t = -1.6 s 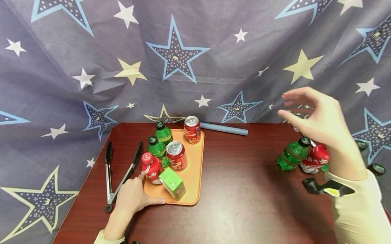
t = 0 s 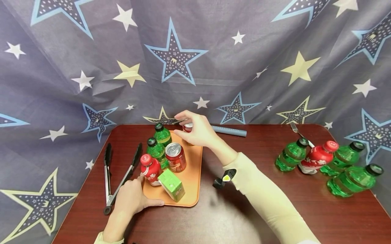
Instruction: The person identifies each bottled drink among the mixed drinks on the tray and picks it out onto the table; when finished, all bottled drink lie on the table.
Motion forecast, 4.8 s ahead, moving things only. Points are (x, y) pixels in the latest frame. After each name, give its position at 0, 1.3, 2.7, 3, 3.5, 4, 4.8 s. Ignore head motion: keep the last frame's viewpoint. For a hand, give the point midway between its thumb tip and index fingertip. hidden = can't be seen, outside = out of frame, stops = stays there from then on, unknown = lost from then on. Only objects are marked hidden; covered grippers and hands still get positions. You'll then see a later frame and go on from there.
green plastic bottle with black cap: (162, 136) (162, 135) (168, 116) (182, 111) (214, 109) (242, 114) (287, 129)
right hand: (170, 126) (156, 131) (160, 109) (174, 104) (208, 101) (238, 106) (289, 120)

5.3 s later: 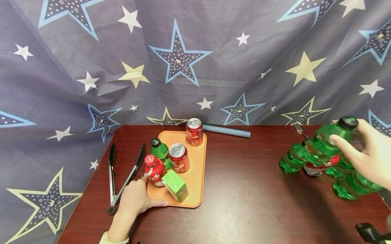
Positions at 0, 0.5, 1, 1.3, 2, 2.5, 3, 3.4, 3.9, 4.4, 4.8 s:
green plastic bottle with black cap: (327, 142) (333, 158) (338, 170) (334, 173) (328, 178) (333, 179) stops

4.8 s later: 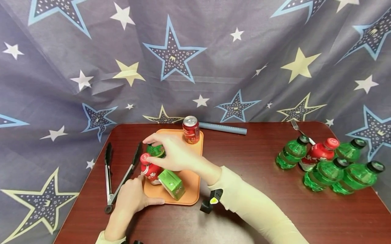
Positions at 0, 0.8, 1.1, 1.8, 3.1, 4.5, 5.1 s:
red bottle with red cap: (150, 169) (151, 168) (150, 168) (150, 167) (196, 131) (288, 141) (299, 157)
right hand: (142, 151) (140, 161) (140, 164) (142, 166) (187, 130) (283, 138) (297, 152)

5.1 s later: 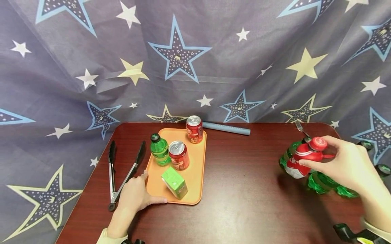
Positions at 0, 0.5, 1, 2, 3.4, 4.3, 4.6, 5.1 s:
red bottle with red cap: (304, 159) (303, 167) (303, 172) (300, 175) (305, 173) stops
right hand: (302, 154) (300, 164) (299, 168) (297, 170) (224, 114) (161, 132) (155, 139) (153, 142)

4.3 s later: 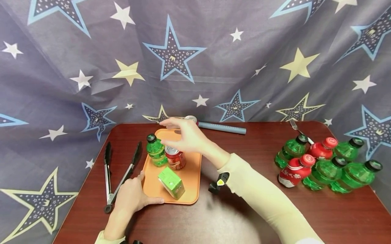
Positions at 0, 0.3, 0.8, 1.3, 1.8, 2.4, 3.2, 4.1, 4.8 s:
green plastic bottle with black cap: (156, 150) (156, 150) (156, 150) (156, 150) (156, 150) (158, 129) (205, 123) (251, 139) (262, 150)
right hand: (157, 133) (151, 139) (149, 143) (147, 146) (148, 148) (151, 126) (196, 120) (244, 136) (257, 143)

